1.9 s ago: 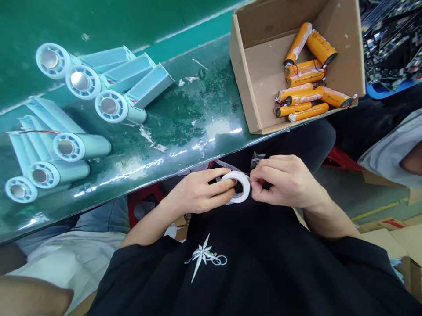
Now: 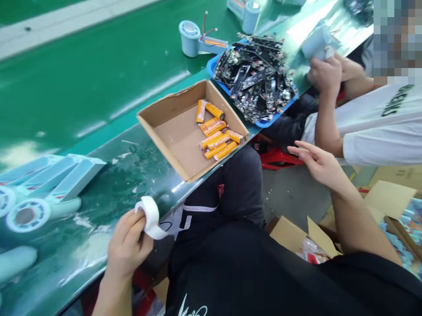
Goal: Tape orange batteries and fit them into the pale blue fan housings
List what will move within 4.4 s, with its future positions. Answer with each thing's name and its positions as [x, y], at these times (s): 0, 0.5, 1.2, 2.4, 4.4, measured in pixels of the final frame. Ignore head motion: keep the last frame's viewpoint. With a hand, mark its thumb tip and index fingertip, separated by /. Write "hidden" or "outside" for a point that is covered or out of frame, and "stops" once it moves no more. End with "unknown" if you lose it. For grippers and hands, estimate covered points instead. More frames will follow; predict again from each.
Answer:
white tape roll: [149, 216] [150, 217] [157, 213] [203, 226] [128, 213]
orange battery: [215, 111] [215, 111] [208, 106] [217, 226] [69, 50]
left hand: [151, 223]/[152, 217] [152, 223]/[153, 219] [153, 224]/[159, 217] [196, 239]/[204, 231] unknown
right hand: [296, 154]/[292, 142] [285, 136]/[279, 129] [211, 108]/[206, 111] [213, 230]/[194, 201] [92, 67]/[94, 42]

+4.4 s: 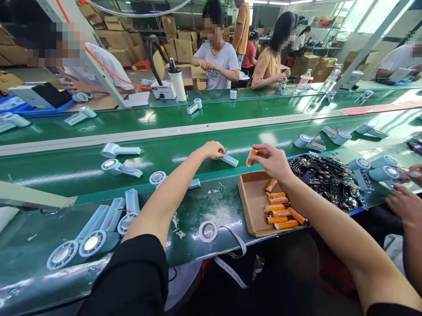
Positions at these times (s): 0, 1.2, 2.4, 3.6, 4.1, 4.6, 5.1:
white tape roll: [208, 231] [208, 231] [221, 240] [259, 263] [261, 292] [203, 235] [203, 235]
orange battery: [252, 156] [267, 155] stops
orange battery: [271, 184] [271, 184] [270, 188] [277, 265] [343, 251] [332, 279] [339, 266]
pale blue fan housing: [119, 168] [119, 168] [119, 168] [119, 168] [119, 168] [119, 168] [180, 157]
right hand: [248, 158]/[252, 150] [256, 188]/[251, 182] [274, 187]/[266, 185] [275, 276]/[271, 251] [328, 259]/[337, 247] [325, 284]/[347, 279] [340, 276]/[358, 267]

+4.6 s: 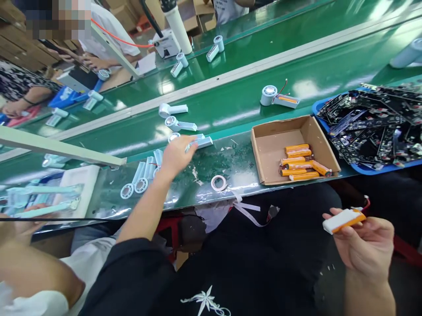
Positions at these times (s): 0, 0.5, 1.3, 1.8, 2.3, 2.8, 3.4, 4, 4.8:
orange battery: [345, 221] [358, 209] [242, 102] [244, 107] [249, 107] [254, 107] [259, 105] [262, 110] [262, 110]
pale blue fan housing: [179, 125] [185, 113] [231, 109] [235, 108] [238, 106] [244, 104] [248, 102] [254, 105] [254, 105]
left hand: [196, 145]/[197, 140] [197, 115]/[190, 119] [236, 105]/[237, 105] [241, 100]/[241, 103] [245, 98]/[245, 101] [249, 98]/[249, 99] [255, 94]/[256, 93] [219, 192]/[221, 187] [210, 190]/[216, 187]
right hand: [335, 225]/[365, 223] [355, 219]/[387, 213] [243, 111]/[239, 101] [244, 113]/[242, 108] [244, 109]/[247, 112] [250, 102]/[252, 106] [260, 105]/[262, 107] [237, 200]/[240, 193] [290, 149]/[285, 144]

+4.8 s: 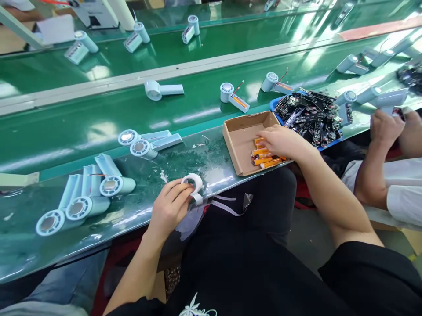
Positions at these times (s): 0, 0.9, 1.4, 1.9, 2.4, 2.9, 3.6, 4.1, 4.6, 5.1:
white tape roll: [192, 184] [220, 184] [215, 194] [223, 193] [243, 201] [257, 196] [195, 183] [192, 183] stops
orange battery: [262, 145] hidden hidden [260, 158] [263, 193] [269, 188] [308, 179] [292, 186] [299, 129] [221, 100]
pale blue fan housing: [161, 90] [161, 90] [161, 90] [161, 90] [161, 90] [161, 90] [161, 90] [196, 81] [204, 107] [209, 105]
left hand: [187, 194]/[194, 189] [214, 194]/[222, 190] [208, 204]/[217, 201] [217, 203]/[227, 201] [237, 209]/[245, 206] [258, 205]/[263, 200] [200, 196]/[207, 190] [198, 75]/[193, 68] [198, 109]/[201, 110] [206, 108]/[209, 108]
right hand: [259, 142]/[254, 138] [249, 142]/[250, 144] [244, 135]/[242, 135] [262, 161]/[261, 152] [263, 193]/[260, 185] [274, 191]/[275, 178] [309, 181]/[327, 172] [292, 190]/[306, 180] [296, 105]/[297, 102] [218, 98]/[215, 92]

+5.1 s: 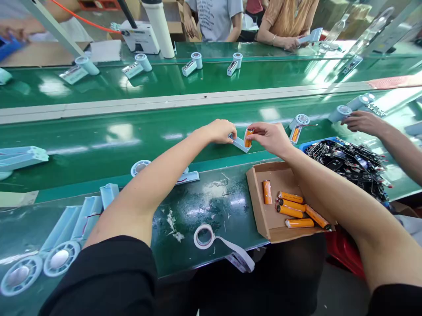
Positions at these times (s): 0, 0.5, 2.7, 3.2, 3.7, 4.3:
smartphone: hidden hidden hidden hidden [152, 300] [167, 287]
left hand: [231, 143]/[233, 142] [239, 132]/[242, 131] unknown
right hand: [248, 137]/[245, 131] [245, 143]/[241, 140] [230, 258]/[225, 257] [230, 252]/[223, 251] [233, 256]/[229, 255] [233, 257]/[231, 255]

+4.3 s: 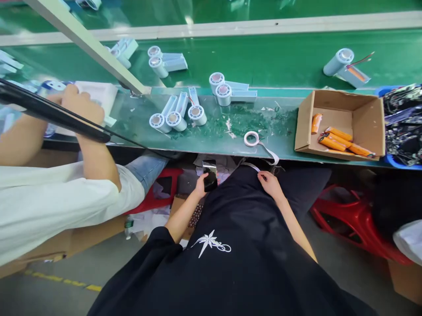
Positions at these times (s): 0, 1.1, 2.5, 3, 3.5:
left hand: [208, 174]/[215, 172] [216, 181]/[217, 174] unknown
right hand: [259, 175]/[256, 176] [259, 175]/[257, 176] [255, 180]/[254, 179] [253, 183]/[250, 181] [252, 183]/[250, 181]

